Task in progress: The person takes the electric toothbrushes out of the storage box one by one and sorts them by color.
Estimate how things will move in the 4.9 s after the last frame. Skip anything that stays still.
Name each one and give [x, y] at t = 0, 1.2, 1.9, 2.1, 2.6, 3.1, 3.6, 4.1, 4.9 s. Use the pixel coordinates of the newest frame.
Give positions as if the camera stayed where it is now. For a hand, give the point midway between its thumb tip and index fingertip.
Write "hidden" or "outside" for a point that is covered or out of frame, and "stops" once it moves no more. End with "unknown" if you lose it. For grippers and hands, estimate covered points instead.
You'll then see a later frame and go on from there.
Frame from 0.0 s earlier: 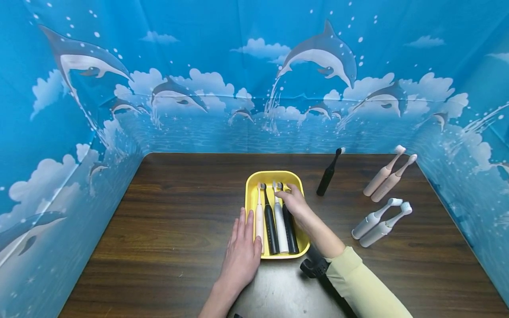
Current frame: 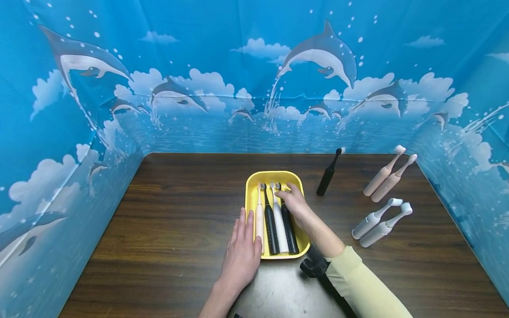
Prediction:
black electric toothbrush: [288, 220] [284, 218] [296, 215] [300, 209] [315, 189] [333, 176] [339, 171] [339, 176] [342, 183]
right hand: [276, 189] [270, 208] [285, 210] [290, 204] [307, 184] [325, 169] [332, 165] [335, 171] [336, 179]

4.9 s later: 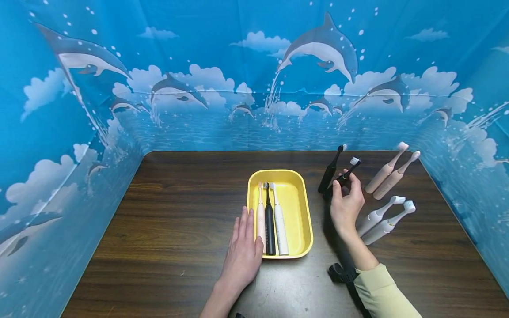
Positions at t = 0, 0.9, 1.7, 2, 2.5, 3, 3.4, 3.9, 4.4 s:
right hand: [336, 176] [330, 172] [332, 170] [304, 172] [275, 184] [268, 193] [266, 201] [262, 211] [267, 209]

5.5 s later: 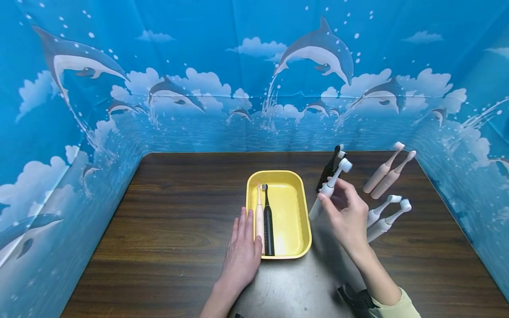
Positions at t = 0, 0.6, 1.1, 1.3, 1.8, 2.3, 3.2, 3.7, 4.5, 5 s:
white electric toothbrush: [327, 191] [354, 216] [365, 229] [365, 230] [367, 233] [371, 232] stops
black electric toothbrush: [268, 221] [268, 221] [268, 221] [268, 221] [268, 221] [268, 221] [268, 221] [268, 221] [265, 220] [276, 205]
right hand: [319, 188] [347, 213] [362, 223] [363, 226] [363, 232] [368, 232] [297, 222] [268, 209] [259, 223] [270, 206]

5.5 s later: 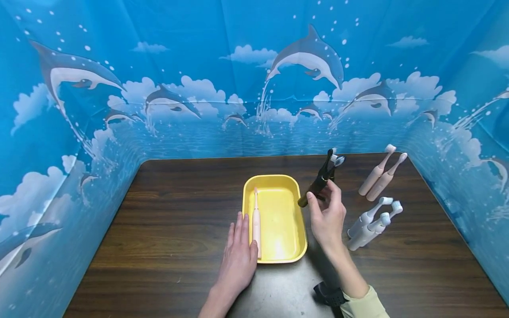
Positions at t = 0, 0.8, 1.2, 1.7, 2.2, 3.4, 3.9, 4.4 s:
right hand: [311, 187] [320, 190] [320, 190] [317, 191] [319, 190] [269, 199] [257, 208] [253, 216]

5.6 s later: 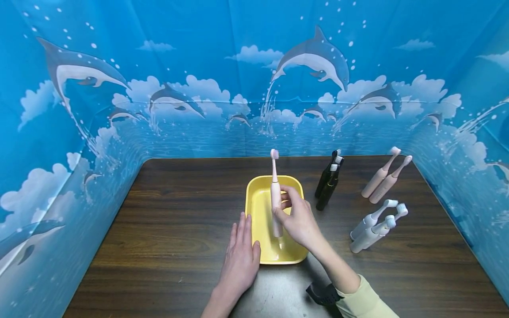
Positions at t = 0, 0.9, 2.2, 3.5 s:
pink electric toothbrush: [276, 197] [359, 153] [410, 186] [400, 187]
right hand: [270, 199] [351, 160] [406, 187] [440, 184]

